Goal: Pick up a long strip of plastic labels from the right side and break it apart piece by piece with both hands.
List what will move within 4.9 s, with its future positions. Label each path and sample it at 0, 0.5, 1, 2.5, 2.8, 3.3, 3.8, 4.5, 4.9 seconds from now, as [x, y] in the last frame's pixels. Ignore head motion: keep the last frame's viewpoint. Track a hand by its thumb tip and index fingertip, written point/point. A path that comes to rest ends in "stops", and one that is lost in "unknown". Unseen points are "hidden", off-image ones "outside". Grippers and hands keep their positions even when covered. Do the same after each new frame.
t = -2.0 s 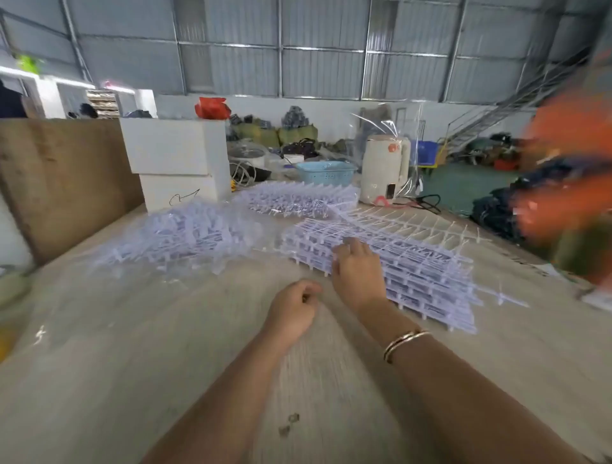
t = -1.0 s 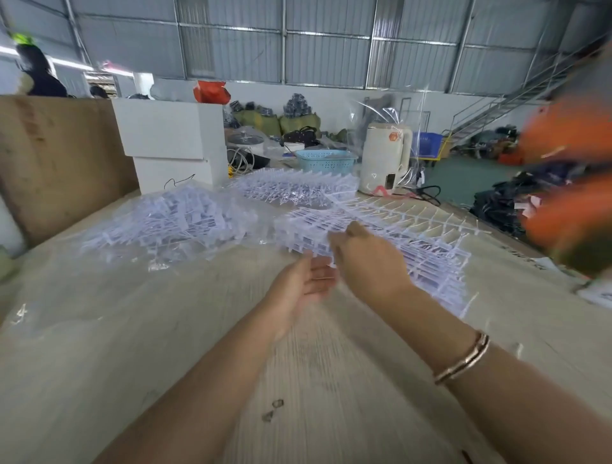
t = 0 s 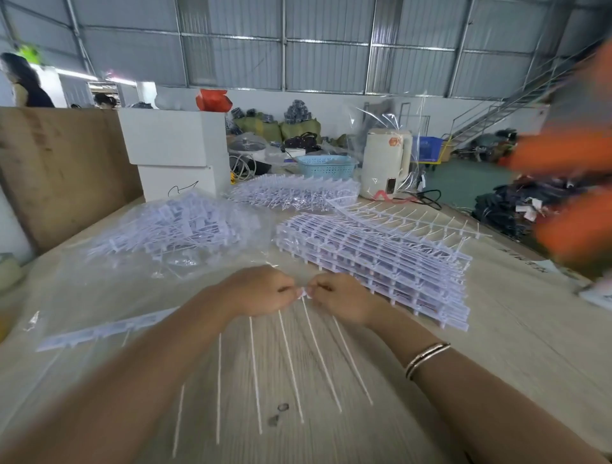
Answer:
long white plastic label strip: [215, 311] [205, 316] [194, 317] [220, 312] [218, 312] [219, 310] [212, 316] [230, 309] [244, 308]
left hand: [300, 285]/[275, 298] [298, 278]/[292, 300] [280, 296]/[284, 297] [291, 271]/[297, 298] [278, 262]/[293, 280] [288, 284]/[288, 294] [294, 292]/[295, 276] [275, 280]/[276, 300] [281, 273]/[286, 291]
right hand: [307, 288]/[307, 299] [300, 285]/[305, 297] [303, 301]/[302, 302] [304, 276]/[297, 283] [323, 263]/[310, 267] [306, 282]/[304, 288] [295, 282]/[299, 300] [293, 286]/[287, 282] [299, 275]/[291, 274]

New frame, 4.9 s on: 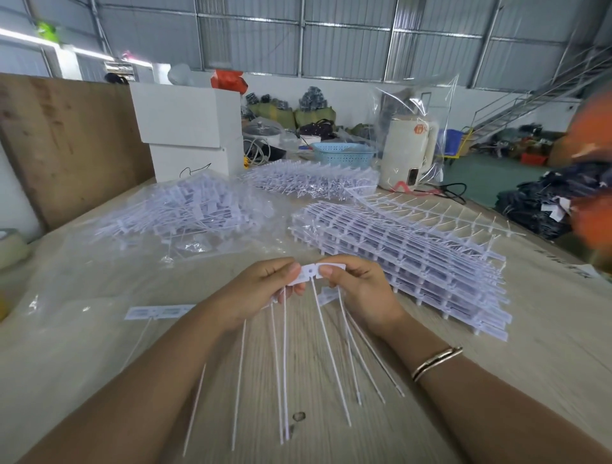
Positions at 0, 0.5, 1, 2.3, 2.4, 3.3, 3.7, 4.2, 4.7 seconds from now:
long white plastic label strip: [258, 301] [264, 301] [259, 302] [249, 309] [251, 309] [271, 303] [243, 302] [254, 302] [267, 297]
left hand: [300, 264]/[306, 285] [309, 261]/[314, 282] [306, 267]/[309, 292] [306, 284]/[291, 308] [306, 284]/[296, 306] [306, 256]/[311, 281] [286, 272]/[293, 278] [308, 282]/[307, 273] [301, 277]/[293, 299]
right hand: [319, 268]/[311, 266] [333, 258]/[325, 262] [326, 265]/[326, 273] [314, 279]/[320, 295] [308, 285]/[314, 297] [317, 258]/[317, 269] [328, 266]/[328, 276] [304, 279]/[302, 287] [308, 281]/[305, 286]

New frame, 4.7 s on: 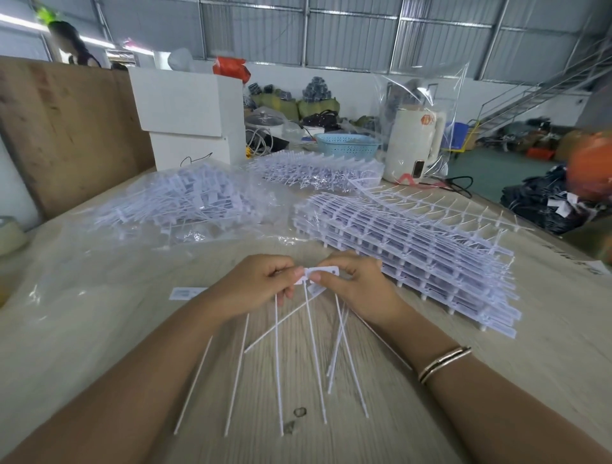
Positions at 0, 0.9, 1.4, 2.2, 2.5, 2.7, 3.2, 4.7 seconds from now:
long white plastic label strip: [268, 289] [277, 285] [272, 282] [268, 285] [275, 289] [278, 283] [287, 277] [283, 281]
left hand: [303, 269]/[294, 291] [301, 247]/[307, 271] [292, 244]/[308, 259] [303, 272]/[298, 277] [308, 267]/[300, 289] [304, 260]/[303, 283] [306, 246]/[320, 262] [303, 270]/[285, 288]
right hand: [310, 274]/[307, 279] [318, 254]/[304, 255] [335, 246]/[322, 248] [321, 266]/[327, 283] [312, 276]/[314, 288] [313, 268]/[307, 269] [325, 251]/[308, 252] [304, 274]/[301, 277]

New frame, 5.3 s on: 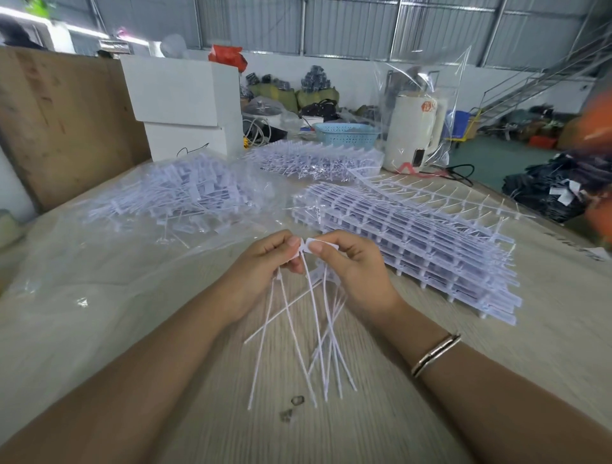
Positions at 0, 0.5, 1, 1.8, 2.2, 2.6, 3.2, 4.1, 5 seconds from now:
long white plastic label strip: [292, 260] [266, 244] [295, 274] [301, 273] [305, 255] [306, 248] [263, 238] [310, 261] [281, 237]
left hand: [303, 240]/[302, 260] [269, 224]/[276, 243] [300, 268]/[303, 282] [307, 261]/[293, 282] [303, 240]/[293, 268] [303, 237]/[300, 258] [267, 223]/[273, 234] [302, 254]/[295, 271] [280, 226]/[270, 240]
right hand: [309, 243]/[304, 243] [329, 238]/[325, 246] [312, 246]/[302, 248] [306, 261]/[301, 263] [315, 238]/[305, 241] [319, 233]/[309, 236] [348, 227]/[337, 236] [310, 249]/[311, 258] [339, 232]/[329, 234]

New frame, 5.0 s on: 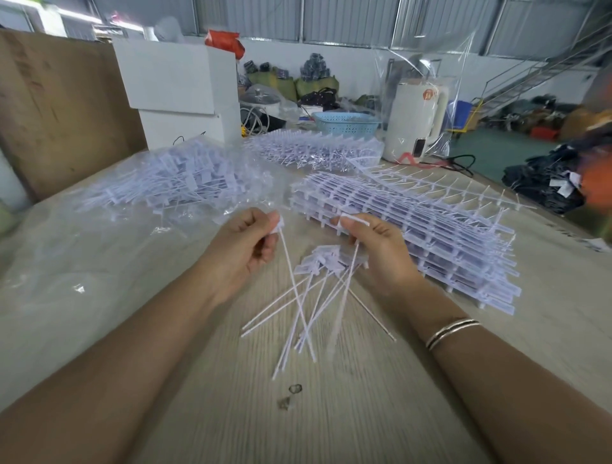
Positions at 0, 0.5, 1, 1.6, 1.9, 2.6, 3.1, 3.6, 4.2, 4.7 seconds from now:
long white plastic label strip: hidden hidden hidden [400, 222] [402, 210] [367, 245] [229, 249] [240, 249] [210, 263] [199, 272]
bunch of loose white plastic labels: [314, 285] [314, 285] [297, 274] [255, 248] [254, 239] stops
left hand: [278, 215]/[267, 229] [300, 237]/[278, 252] [307, 280]/[297, 282] [276, 247]/[278, 226] [357, 245]/[363, 248] [312, 209]/[320, 213] [264, 199]/[273, 209] [275, 239]/[258, 258] [317, 262]/[313, 251] [315, 259]/[315, 258]
right hand: [338, 222]/[328, 224] [353, 215]/[357, 247] [333, 282]/[305, 290] [375, 224]/[377, 211] [389, 188]/[391, 191] [367, 199]/[370, 221] [379, 214]/[371, 217] [372, 212]/[364, 216] [320, 258]/[331, 272] [317, 265]/[313, 267]

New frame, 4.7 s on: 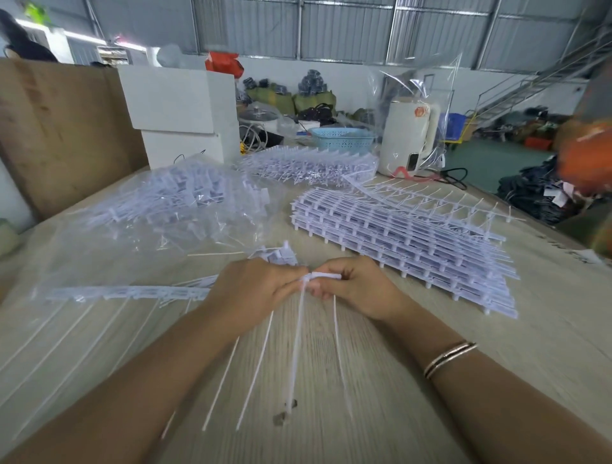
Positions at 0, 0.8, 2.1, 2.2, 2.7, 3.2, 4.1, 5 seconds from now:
long white plastic label strip: [196, 293] [194, 292] [196, 284] [197, 283] [215, 282] [218, 282] [208, 280] [231, 284]
left hand: [308, 279]/[309, 276] [303, 285]/[302, 268] [296, 280]/[288, 260] [297, 280]/[288, 256] [287, 281]/[298, 262] [295, 272]/[298, 260] [294, 276]/[293, 244] [292, 281]/[291, 275]
right hand: [311, 284]/[307, 285] [307, 269]/[310, 281] [318, 264]/[320, 245] [312, 259]/[307, 249] [316, 258]/[315, 272] [301, 273]/[296, 267] [330, 260]/[331, 242] [294, 282]/[293, 275]

